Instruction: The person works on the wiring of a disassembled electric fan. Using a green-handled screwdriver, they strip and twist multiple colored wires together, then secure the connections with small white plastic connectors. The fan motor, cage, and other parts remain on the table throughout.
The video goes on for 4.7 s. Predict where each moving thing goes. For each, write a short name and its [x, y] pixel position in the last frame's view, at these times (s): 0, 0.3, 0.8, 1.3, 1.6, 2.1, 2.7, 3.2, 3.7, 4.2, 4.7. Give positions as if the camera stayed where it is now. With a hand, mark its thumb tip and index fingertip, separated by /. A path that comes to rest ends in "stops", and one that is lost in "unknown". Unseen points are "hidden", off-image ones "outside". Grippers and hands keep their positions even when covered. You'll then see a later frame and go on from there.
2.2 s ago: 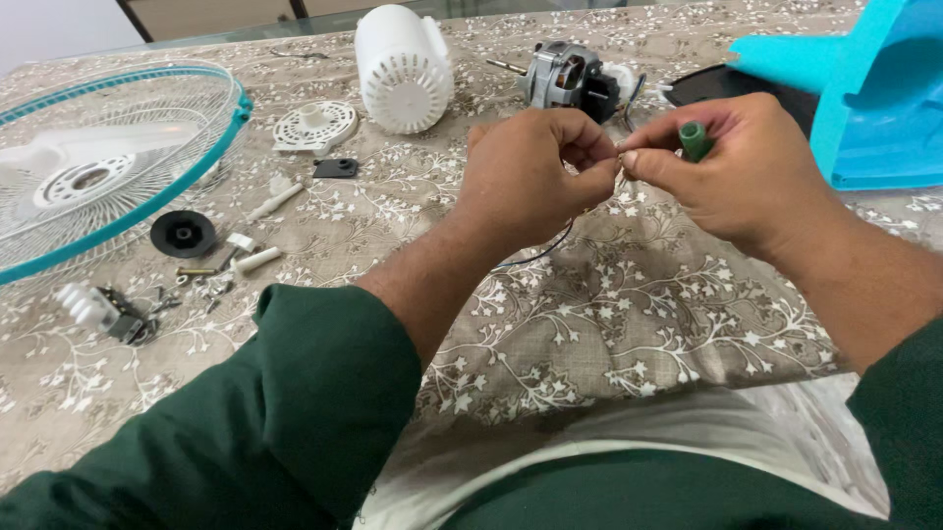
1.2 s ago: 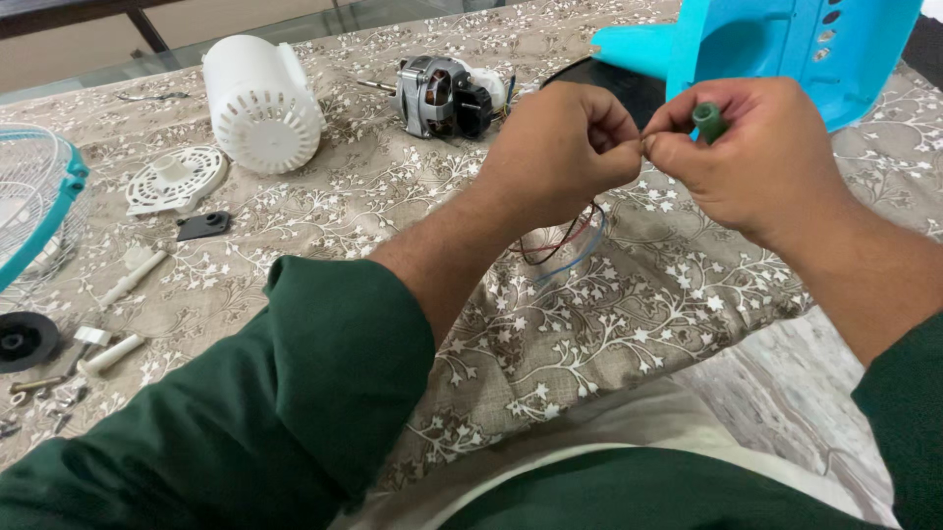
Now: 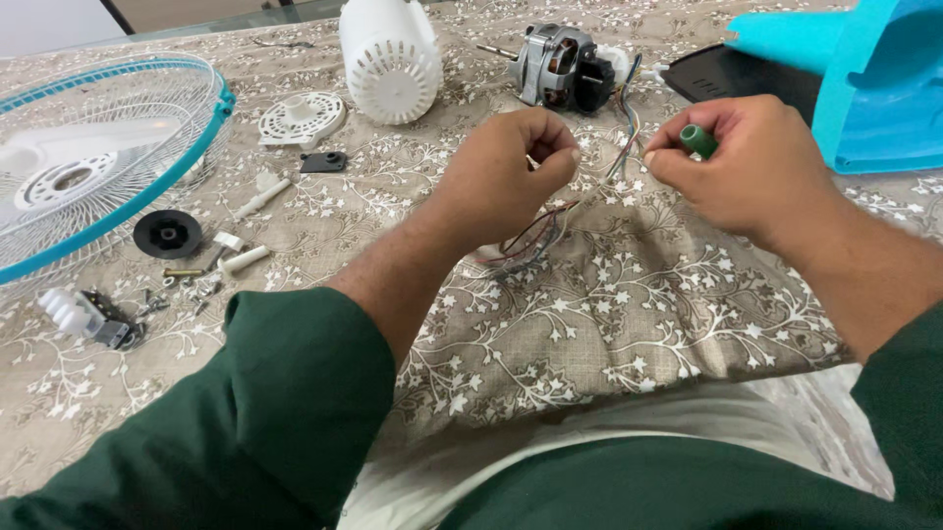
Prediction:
green-handled screwdriver: [698, 141] [703, 141] [643, 160] [589, 230] [603, 214] [623, 207] [595, 217] [601, 207] stops
bundle of colored wires: [567, 209] [567, 211] [560, 233] [530, 277] [534, 268] [552, 245] [546, 254] [537, 222] [540, 215] stops
left hand: [575, 159]/[565, 159] [525, 181]/[522, 172] [482, 177]/[445, 148] [513, 255]/[518, 282] [451, 262]/[449, 274] [308, 249]/[312, 230] [520, 278]/[515, 267] [433, 227]/[426, 224] [440, 210]/[440, 217] [410, 201]/[416, 222] [422, 175]/[416, 221]
right hand: [656, 164]/[663, 153] [647, 170]/[654, 159] [586, 196]/[599, 186] [536, 262]/[542, 254] [547, 258]/[562, 241] [576, 240]/[595, 227] [556, 232]/[554, 216] [563, 224]/[571, 212] [564, 212]/[579, 207] stops

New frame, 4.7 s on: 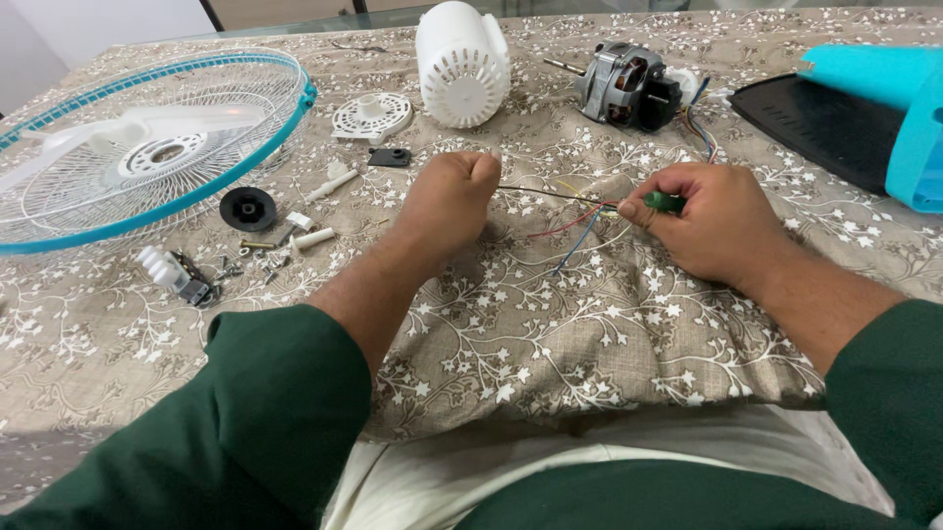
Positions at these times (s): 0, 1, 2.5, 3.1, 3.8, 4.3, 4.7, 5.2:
green-handled screwdriver: [665, 203] [671, 200] [634, 213] [636, 211] [635, 218] [637, 210] [634, 218] [645, 195]
bundle of colored wires: [601, 209] [610, 214] [599, 240] [600, 237] [595, 238] [601, 235] [593, 242] [608, 232]
left hand: [492, 163]/[482, 204] [556, 197]/[551, 193] [566, 177]/[557, 193] [580, 188]/[566, 164] [573, 162]/[558, 197] [587, 182]/[574, 182] [582, 161]/[562, 190] [507, 184]/[487, 207]
right hand: [623, 212]/[640, 205] [625, 203]/[641, 195] [594, 210]/[594, 202] [600, 208]/[602, 204] [597, 214]/[600, 199] [598, 207]/[600, 195] [596, 214]/[602, 202] [605, 191]/[616, 187]

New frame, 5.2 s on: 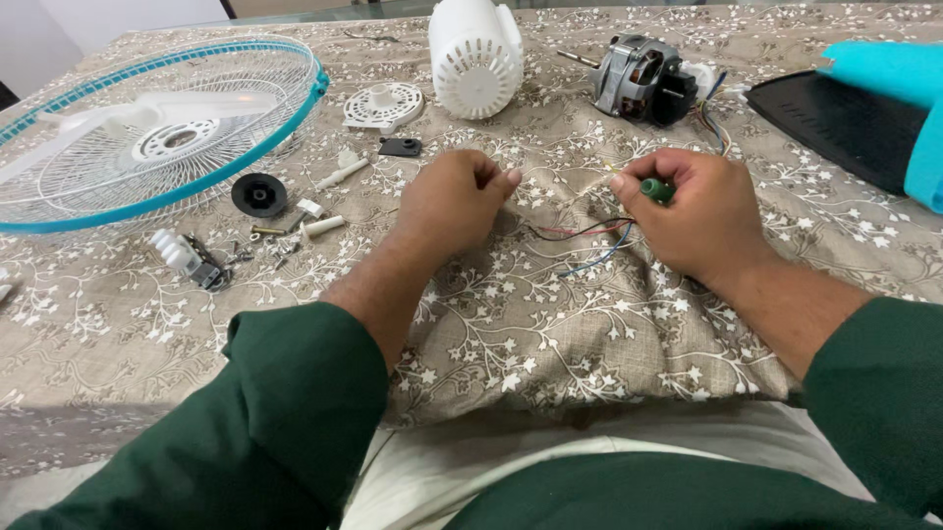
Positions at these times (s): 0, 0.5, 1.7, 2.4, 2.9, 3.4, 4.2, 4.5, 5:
green-handled screwdriver: [657, 190] [641, 200] [648, 197] [652, 195] [648, 70] [599, 130] [600, 138] stops
bundle of colored wires: [619, 227] [612, 235] [618, 231] [606, 226] [612, 220] [570, 237] [559, 238] stops
left hand: [518, 176]/[497, 199] [528, 235]/[531, 223] [550, 237]/[548, 225] [540, 228]/[526, 226] [530, 236]/[527, 235] [518, 236]/[519, 226] stops
right hand: [617, 185]/[628, 181] [607, 203]/[616, 193] [622, 200]/[631, 190] [609, 221]/[632, 205] [589, 82]/[617, 112] [591, 90]/[598, 142] [599, 99]/[596, 153] stops

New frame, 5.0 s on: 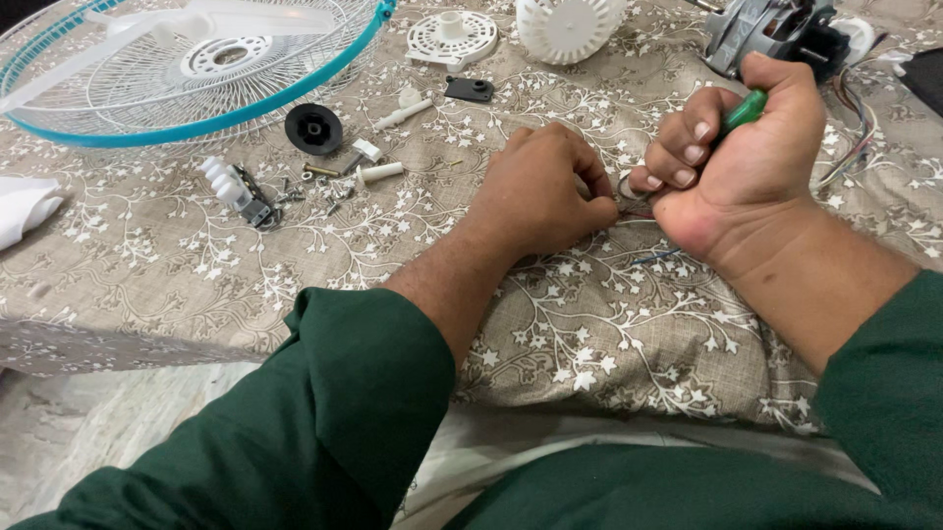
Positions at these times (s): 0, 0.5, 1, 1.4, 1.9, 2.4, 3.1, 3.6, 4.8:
green-handled screwdriver: [738, 115] [748, 117] [752, 119] [734, 114] [698, 86] [716, 103] [746, 111] [745, 112] [706, 87]
right hand: [751, 58]/[721, 137] [766, 60]/[735, 136] [775, 65]/[738, 141] [750, 62]/[710, 141] [700, 39]/[689, 119] [725, 61]/[702, 130] [753, 68]/[729, 128] [753, 67]/[729, 132] [705, 45]/[693, 113]

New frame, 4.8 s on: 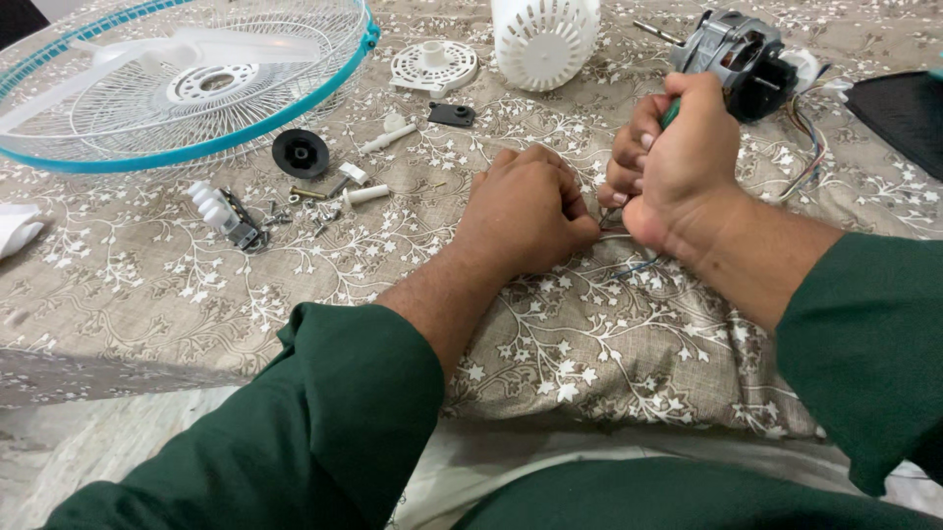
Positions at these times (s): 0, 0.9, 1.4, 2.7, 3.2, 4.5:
green-handled screwdriver: [669, 115] [704, 135] [703, 135] [697, 131] [690, 129] [673, 140]
right hand: [666, 78]/[659, 139] [706, 99]/[690, 148] [713, 96]/[689, 151] [711, 86]/[682, 146] [697, 84]/[675, 146] [678, 97]/[663, 163]

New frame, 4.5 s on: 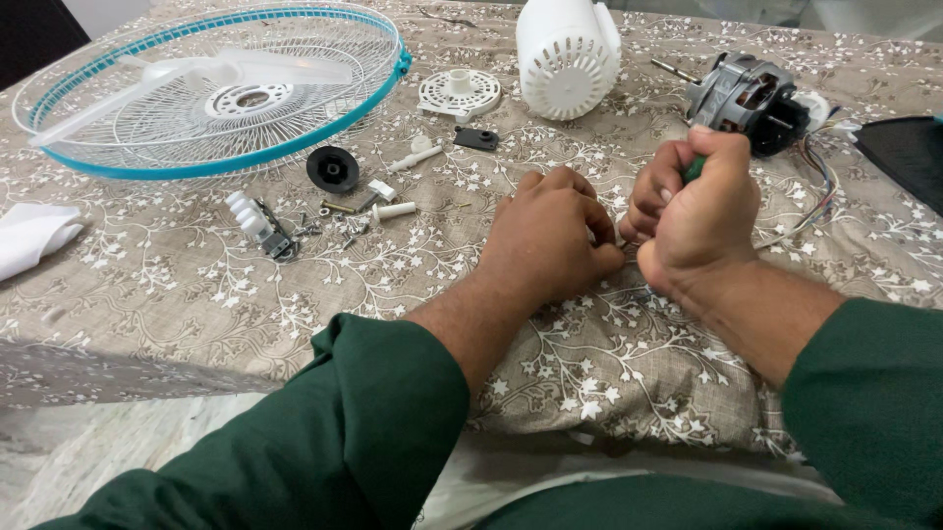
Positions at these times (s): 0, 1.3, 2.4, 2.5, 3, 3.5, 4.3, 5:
green-handled screwdriver: [693, 169] [687, 242] [699, 232] [699, 232] [697, 236] [692, 241] [723, 116] [713, 127]
bundle of colored wires: [631, 256] [636, 260] [662, 253] [663, 252] [657, 253] [654, 253] [688, 248] [686, 250]
left hand: [609, 260]/[603, 242] [602, 254]/[601, 243] [624, 202]/[616, 202] [633, 192]/[627, 193] [638, 216]/[625, 209] [633, 220]/[611, 191] [633, 217]/[595, 159] [636, 219]/[598, 162]
right hand: [698, 129]/[682, 190] [648, 270]/[647, 247] [667, 242]/[659, 225] [669, 241]/[666, 218] [667, 238]/[679, 230] [666, 246]/[668, 233] [730, 63]/[720, 132] [729, 78]/[706, 146]

